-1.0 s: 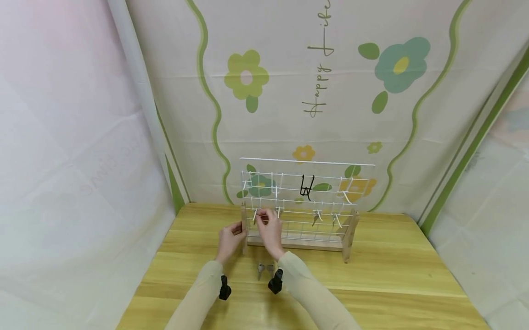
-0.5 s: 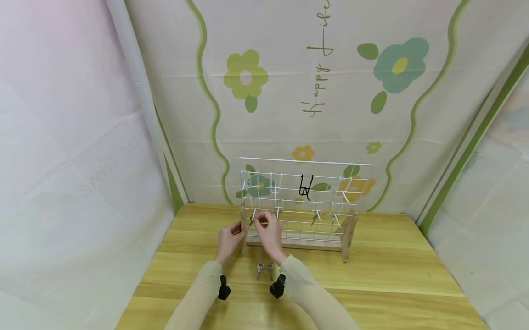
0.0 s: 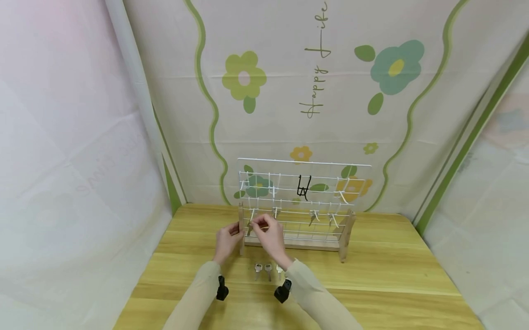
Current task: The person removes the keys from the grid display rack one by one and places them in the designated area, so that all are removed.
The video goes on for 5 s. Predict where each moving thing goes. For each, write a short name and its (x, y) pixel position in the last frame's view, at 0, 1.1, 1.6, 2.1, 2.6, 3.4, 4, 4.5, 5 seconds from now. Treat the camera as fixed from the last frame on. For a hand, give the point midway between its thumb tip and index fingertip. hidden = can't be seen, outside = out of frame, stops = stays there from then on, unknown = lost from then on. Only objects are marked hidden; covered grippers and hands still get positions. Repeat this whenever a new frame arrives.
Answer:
silver key: (250, 228) (290, 258) (299, 270) stops
right hand: (251, 225) (294, 256) (305, 266) (305, 267) (305, 268) (298, 251) (283, 221) (278, 215) (278, 215)

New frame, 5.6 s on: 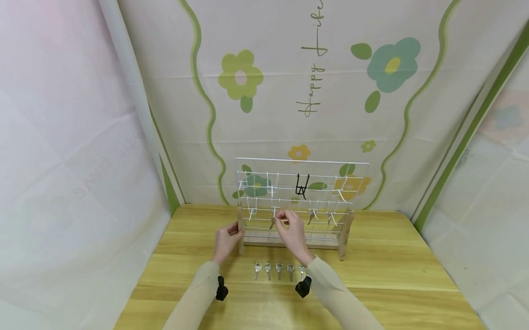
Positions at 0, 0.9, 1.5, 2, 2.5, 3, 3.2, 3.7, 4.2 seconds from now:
silver key: (272, 224) (285, 237) (306, 256) (311, 270) stops
right hand: (275, 220) (288, 237) (309, 256) (313, 264) (311, 266) (311, 266) (311, 264) (314, 236) (317, 219)

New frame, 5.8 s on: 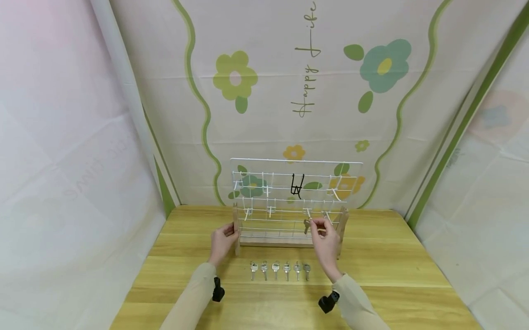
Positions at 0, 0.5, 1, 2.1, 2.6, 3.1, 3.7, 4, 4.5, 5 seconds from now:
silver key: (307, 225) (306, 233) (313, 249) (316, 268) stops
right hand: (312, 224) (314, 231) (319, 247) (322, 264) (322, 266) (321, 266) (321, 267) (324, 261) (330, 230) (329, 218)

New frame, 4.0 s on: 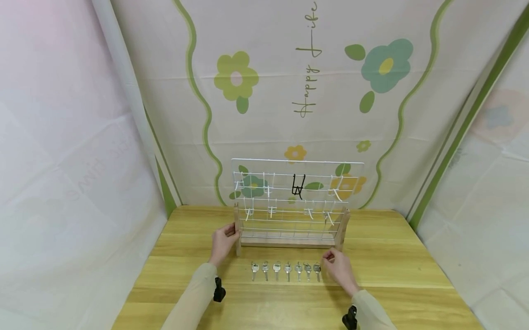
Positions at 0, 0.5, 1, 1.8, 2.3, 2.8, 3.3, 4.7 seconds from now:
silver key: (326, 219) (326, 219) (325, 219) (326, 221) (328, 227) (329, 231) (329, 237) (328, 269)
right hand: (325, 261) (331, 231) (331, 218) (331, 219) (334, 226) (334, 230) (336, 235) (334, 267)

